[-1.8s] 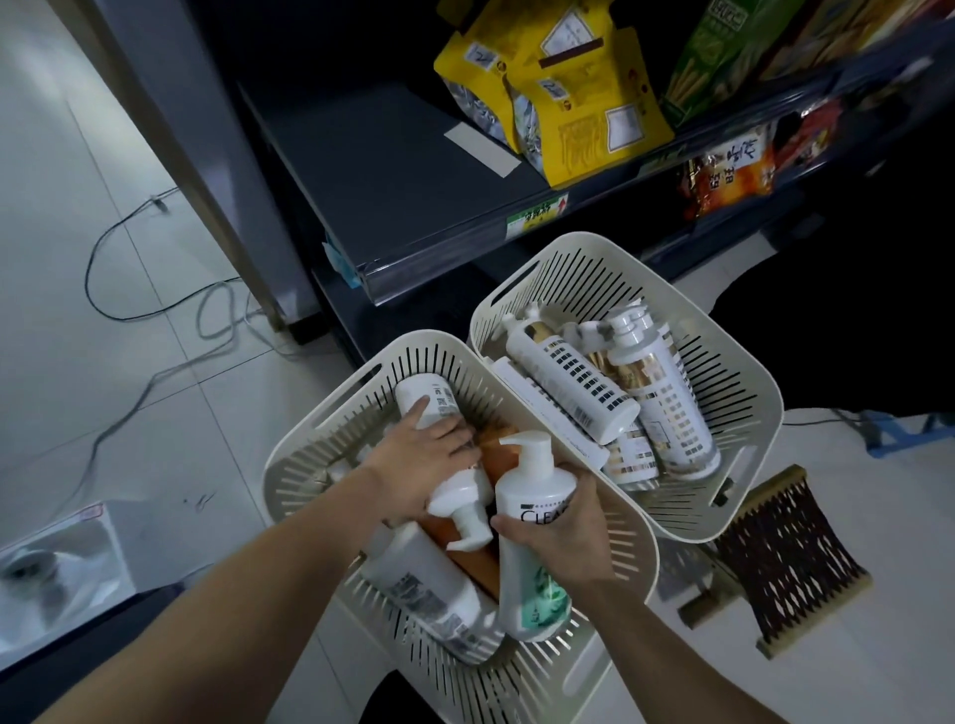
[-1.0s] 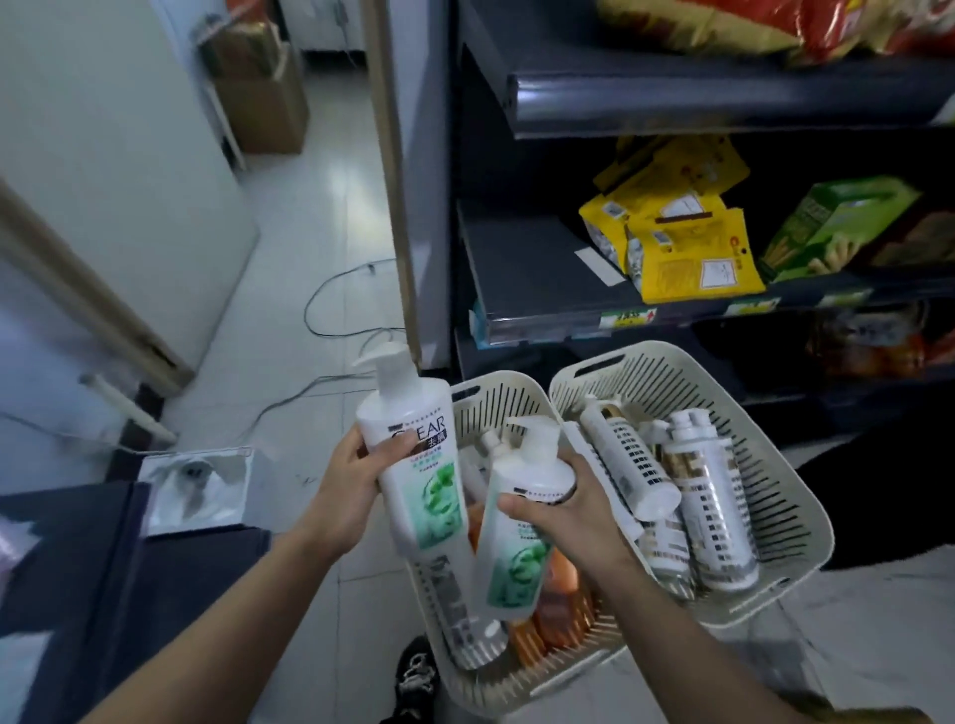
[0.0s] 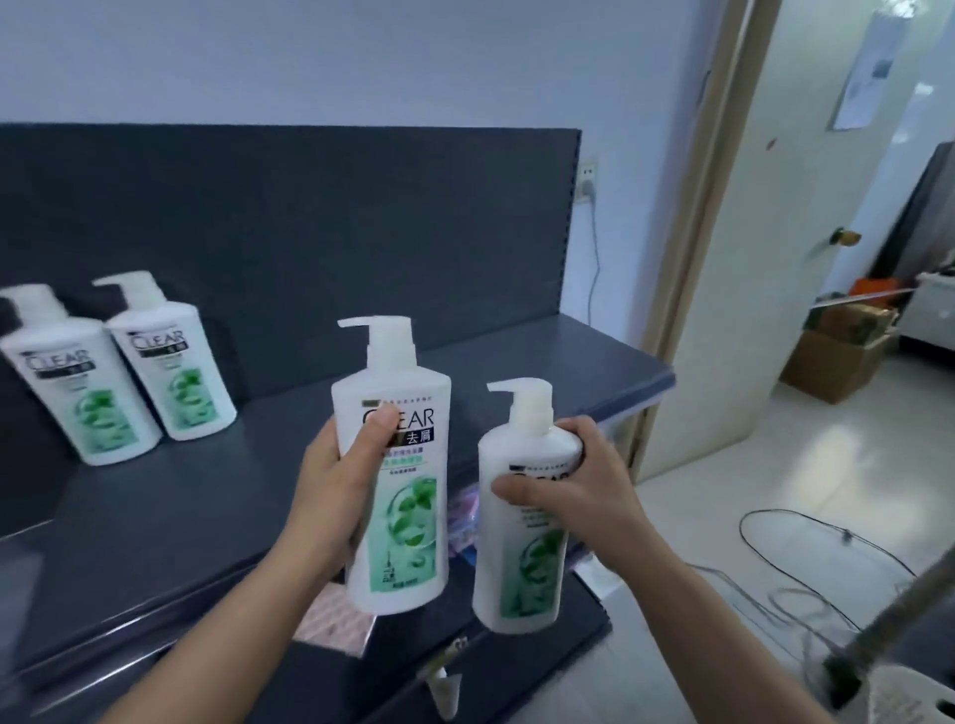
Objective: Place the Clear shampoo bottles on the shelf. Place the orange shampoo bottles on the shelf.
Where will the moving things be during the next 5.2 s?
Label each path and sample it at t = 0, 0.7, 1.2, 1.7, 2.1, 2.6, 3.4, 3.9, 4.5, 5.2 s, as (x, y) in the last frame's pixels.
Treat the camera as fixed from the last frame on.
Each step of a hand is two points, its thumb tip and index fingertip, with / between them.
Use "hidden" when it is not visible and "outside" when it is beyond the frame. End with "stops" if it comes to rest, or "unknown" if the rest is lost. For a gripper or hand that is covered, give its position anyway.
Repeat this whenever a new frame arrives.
white Clear pump shampoo bottle: (394, 481) (57, 449) (56, 429) (69, 427) (81, 428) (86, 426) (59, 403) stops
white Clear pump shampoo bottle: (524, 519) (158, 424) (147, 388) (122, 384) (119, 386) (133, 387) (141, 377) stops
left hand: (406, 408)/(404, 420) (14, 418)/(6, 370) (31, 391)/(17, 377) (21, 387)/(38, 380) (70, 431)/(16, 388) (64, 435)/(27, 389) (97, 417)/(43, 341) (330, 476)/(332, 404) (619, 658)/(631, 592) outside
right hand: (495, 491)/(542, 444) (145, 404)/(210, 349) (121, 385)/(178, 332) (103, 384)/(158, 333) (104, 411)/(164, 360) (128, 410)/(173, 364) (213, 432)/(249, 375) (384, 483)/(406, 429) (715, 699)/(743, 639) outside

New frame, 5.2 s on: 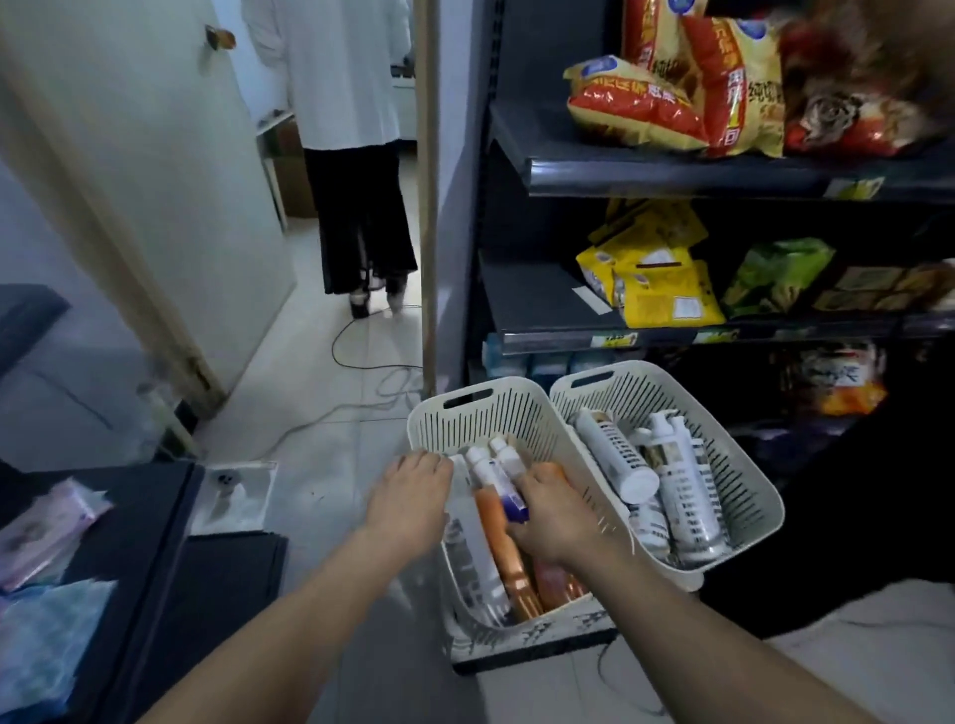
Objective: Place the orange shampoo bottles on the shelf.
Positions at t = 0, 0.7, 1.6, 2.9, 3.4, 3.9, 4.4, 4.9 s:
white Clear pump shampoo bottle: (472, 564) (486, 560) (487, 546) (378, 571) hidden hidden hidden hidden
orange shampoo bottle: (555, 575) (560, 505) (544, 505) (450, 489) outside hidden hidden hidden
left hand: (447, 505)/(451, 459) (507, 510)/(458, 479) (511, 521)/(469, 483) (300, 502)/(217, 514) unknown
right hand: (500, 510)/(509, 478) (548, 528)/(553, 537) (528, 528)/(549, 510) (417, 504)/(411, 465) outside unknown

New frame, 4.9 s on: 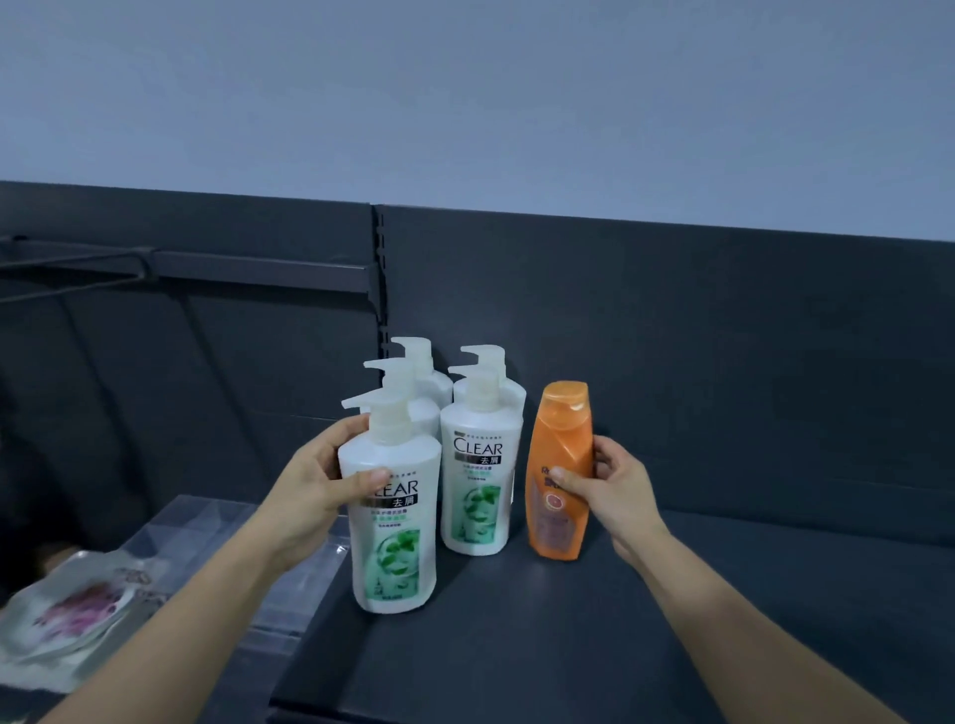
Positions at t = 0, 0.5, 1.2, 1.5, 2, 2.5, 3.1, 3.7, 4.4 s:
white Clear pump shampoo bottle: (392, 515) (388, 508) (389, 503) (390, 503) (392, 502) (377, 490) stops
orange shampoo bottle: (560, 470) (551, 446) (552, 441) (558, 439) (559, 437) (554, 428) stops
left hand: (395, 481)/(393, 424) (385, 475)/(387, 418) (389, 516)/(379, 446) (390, 517)/(382, 445) (392, 510)/(334, 393) (463, 566)/(478, 469) outside unknown
right hand: (548, 475)/(567, 446) (545, 448)/(560, 419) (542, 457)/(566, 429) (547, 456)/(569, 430) (552, 462)/(601, 425) (629, 564)/(666, 519) outside unknown

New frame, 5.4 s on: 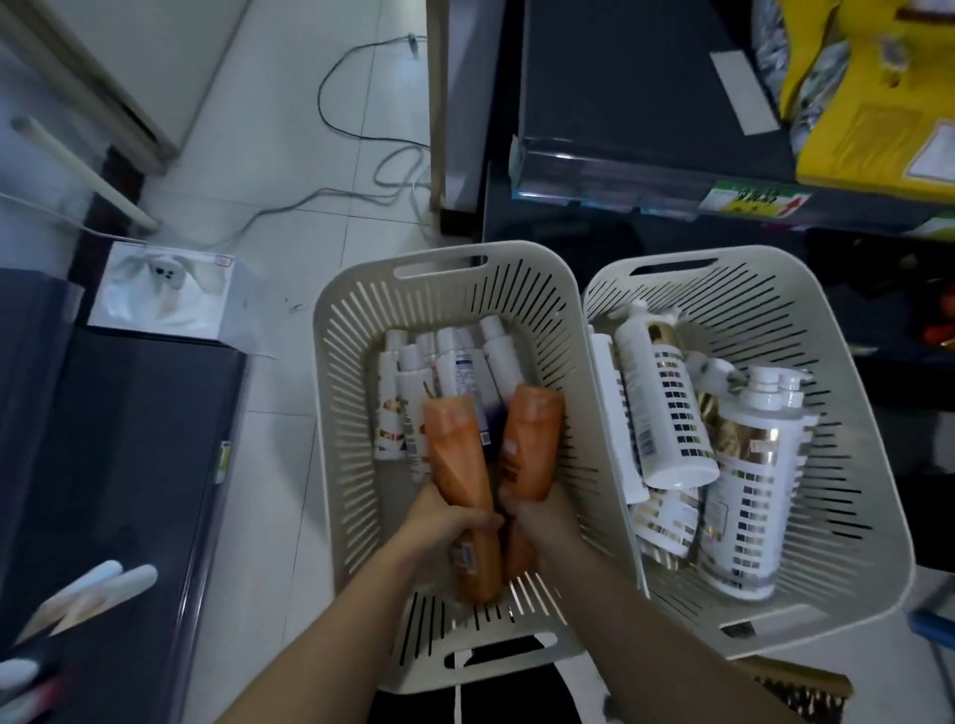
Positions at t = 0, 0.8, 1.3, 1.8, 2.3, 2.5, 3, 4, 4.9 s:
orange shampoo bottle: (464, 497) (174, 638) hidden hidden hidden hidden hidden hidden hidden
orange shampoo bottle: (528, 475) (389, 478) outside hidden hidden hidden hidden hidden hidden
left hand: (505, 525)/(480, 486) (135, 585)/(211, 556) unknown
right hand: (495, 495)/(497, 480) (337, 506)/(361, 455) outside unknown

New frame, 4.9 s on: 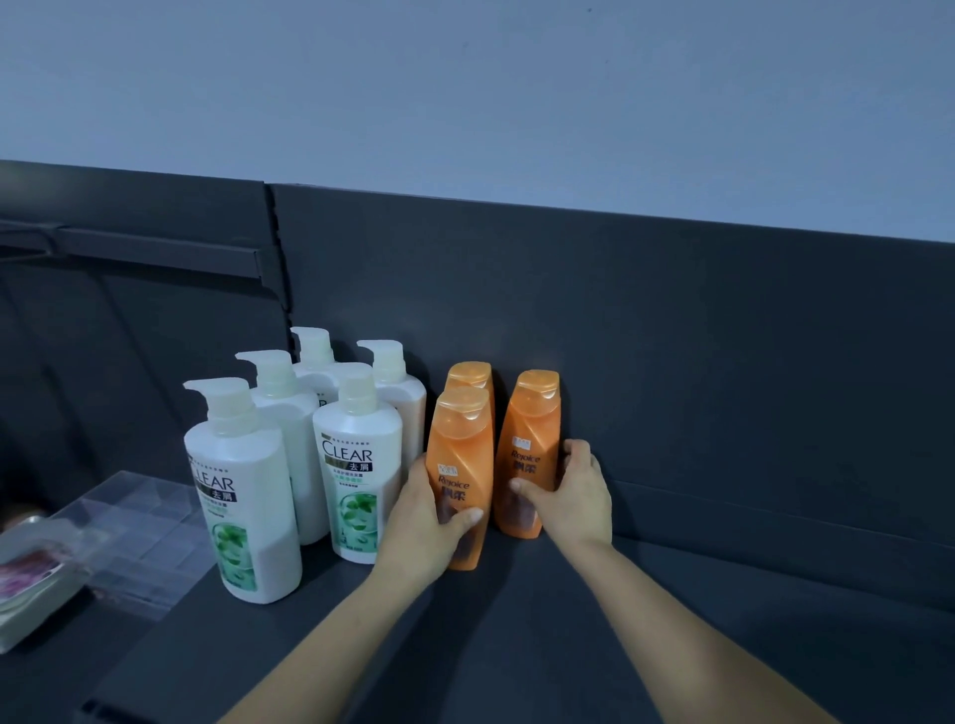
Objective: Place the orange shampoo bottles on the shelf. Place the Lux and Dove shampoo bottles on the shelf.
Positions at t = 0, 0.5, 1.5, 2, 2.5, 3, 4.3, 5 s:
left hand: (478, 508)/(443, 457) (469, 591)/(437, 530) outside unknown
right hand: (512, 481)/(562, 446) (551, 564)/(579, 503) unknown

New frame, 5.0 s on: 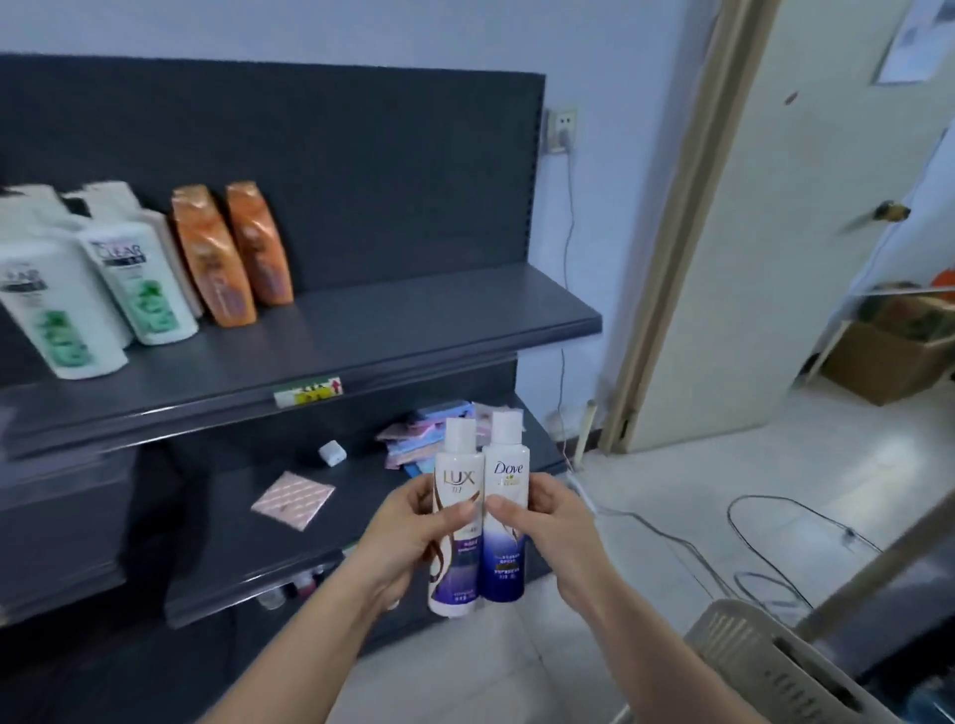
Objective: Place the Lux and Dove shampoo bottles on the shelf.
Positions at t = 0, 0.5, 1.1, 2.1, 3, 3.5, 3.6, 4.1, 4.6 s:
small white and purple Lux bottle: (455, 518) (324, 366) (318, 291) (318, 266) (315, 258) stops
small white and blue Dove bottle: (504, 508) (373, 359) (363, 279) (352, 251) (346, 245) stops
left hand: (475, 517)/(471, 490) (318, 353)/(314, 333) (321, 276)/(311, 259) (323, 254)/(308, 236) (319, 251)/(302, 231) (322, 276)/(289, 256) (332, 281)/(308, 268) (396, 282)/(384, 262) (505, 344)/(508, 318)
right hand: (488, 510)/(497, 489) (351, 360)/(367, 337) (351, 282)/(361, 262) (348, 257)/(351, 246) (342, 251)/(356, 249) (370, 271)/(376, 253) (378, 276)/(383, 259) (439, 286)/(448, 270) (557, 369)/(581, 351)

